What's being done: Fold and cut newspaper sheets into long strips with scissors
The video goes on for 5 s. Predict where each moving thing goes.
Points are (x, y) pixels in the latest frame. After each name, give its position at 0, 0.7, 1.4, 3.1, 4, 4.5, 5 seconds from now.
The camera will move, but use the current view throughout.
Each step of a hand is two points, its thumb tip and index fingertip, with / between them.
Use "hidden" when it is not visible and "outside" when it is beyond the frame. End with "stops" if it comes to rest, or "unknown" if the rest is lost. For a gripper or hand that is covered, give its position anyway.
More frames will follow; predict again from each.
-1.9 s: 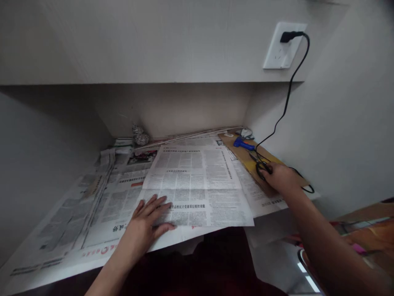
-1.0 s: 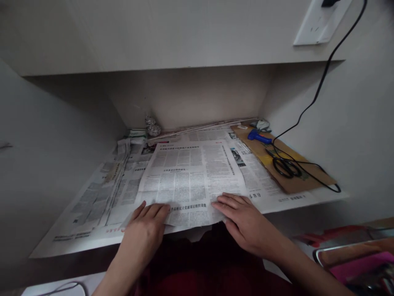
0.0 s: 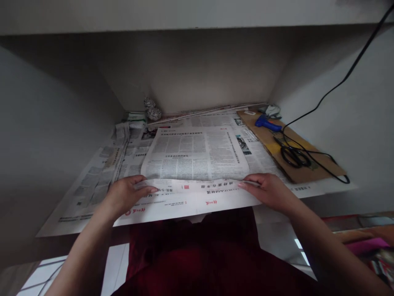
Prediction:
left hand: (156, 187)/(147, 183) (155, 185)/(146, 180) (154, 184)/(144, 181) (150, 186)/(137, 197) stops
right hand: (241, 182)/(242, 189) (249, 182)/(250, 186) (244, 180)/(250, 189) (247, 184)/(248, 188) stops

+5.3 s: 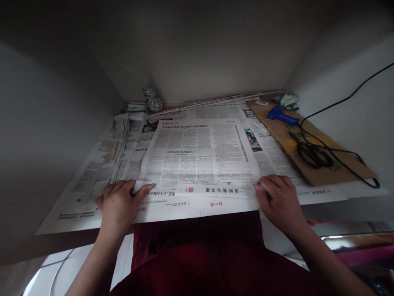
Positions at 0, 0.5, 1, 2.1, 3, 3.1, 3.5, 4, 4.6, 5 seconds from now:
left hand: (149, 186)/(137, 194) (149, 186)/(137, 195) (148, 184)/(138, 181) (155, 197)/(162, 184) (180, 220)/(183, 189) (180, 219)/(184, 188) (181, 216)/(181, 186) (179, 196)/(177, 195) (179, 197)/(179, 198) (173, 192)/(161, 190)
right hand: (257, 186)/(258, 191) (256, 185)/(257, 190) (256, 185)/(257, 189) (255, 185)/(259, 191) (258, 185)/(261, 190) (258, 185)/(261, 190) (258, 185)/(261, 188) (257, 193)/(260, 190) (225, 200)/(227, 208) (238, 190)/(249, 197)

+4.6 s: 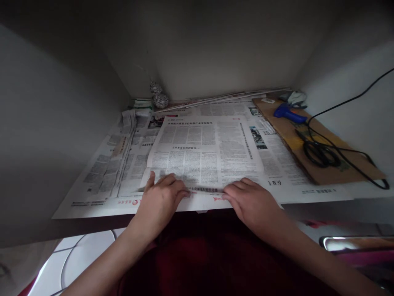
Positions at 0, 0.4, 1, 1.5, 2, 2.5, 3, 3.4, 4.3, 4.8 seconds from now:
left hand: (184, 191)/(183, 192) (177, 186)/(166, 184) (168, 182)/(160, 182) (168, 184)/(159, 183) (168, 184)/(159, 186) (164, 183)/(156, 183) (162, 184)/(155, 185) (162, 185)/(154, 186) (153, 184)/(142, 179) (151, 183)/(142, 188)
right hand: (228, 196)/(230, 203) (242, 186)/(252, 193) (244, 185)/(255, 190) (244, 185)/(255, 191) (244, 185)/(255, 190) (244, 185)/(255, 191) (243, 185)/(255, 191) (244, 185)/(256, 191) (246, 186)/(259, 191) (246, 185)/(260, 192)

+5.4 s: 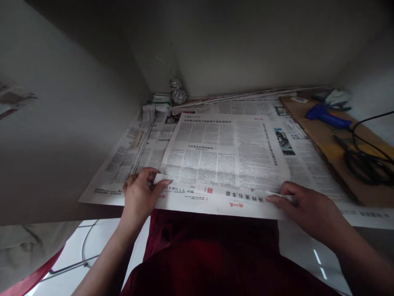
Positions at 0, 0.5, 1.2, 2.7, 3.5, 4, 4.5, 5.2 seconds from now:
left hand: (166, 179)/(157, 174) (164, 178)/(157, 174) (164, 178)/(157, 173) (197, 211)/(203, 186) (209, 215)/(227, 188) (207, 214)/(231, 191) (205, 209)/(231, 192) (204, 205)/(235, 195)
right hand: (269, 194)/(285, 204) (269, 195)/(285, 204) (268, 195)/(285, 203) (271, 196)/(286, 203) (282, 195)/(287, 195) (304, 201)/(303, 195) (270, 224)/(277, 197) (228, 223)/(229, 196)

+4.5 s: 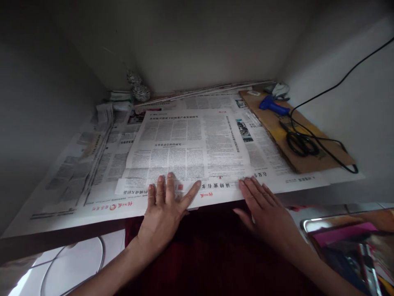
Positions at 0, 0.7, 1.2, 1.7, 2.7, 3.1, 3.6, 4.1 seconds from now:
left hand: (180, 206)/(199, 183) (178, 202)/(202, 186) (183, 209)/(199, 185) (186, 215)/(196, 183) (192, 183)/(180, 185) (188, 182)/(172, 184) (157, 186)/(139, 185) (143, 184)/(128, 180)
right hand: (237, 204)/(239, 179) (202, 214)/(200, 187) (230, 204)/(239, 178) (209, 210)/(201, 189) (203, 219)/(199, 186) (204, 212)/(195, 187) (205, 209)/(183, 188) (204, 210)/(183, 188)

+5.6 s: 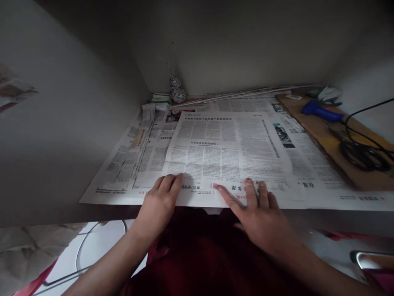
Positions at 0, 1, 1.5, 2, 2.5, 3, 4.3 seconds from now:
left hand: (171, 189)/(184, 177) (191, 215)/(198, 183) (208, 226)/(212, 186) (186, 209)/(181, 183) (222, 223)/(221, 188) (191, 216)/(178, 176) (183, 205)/(182, 176)
right hand: (240, 209)/(221, 186) (240, 211)/(239, 185) (241, 211)/(239, 185) (244, 213)/(244, 186) (225, 216)/(223, 187) (275, 214)/(289, 184) (280, 219)/(286, 188)

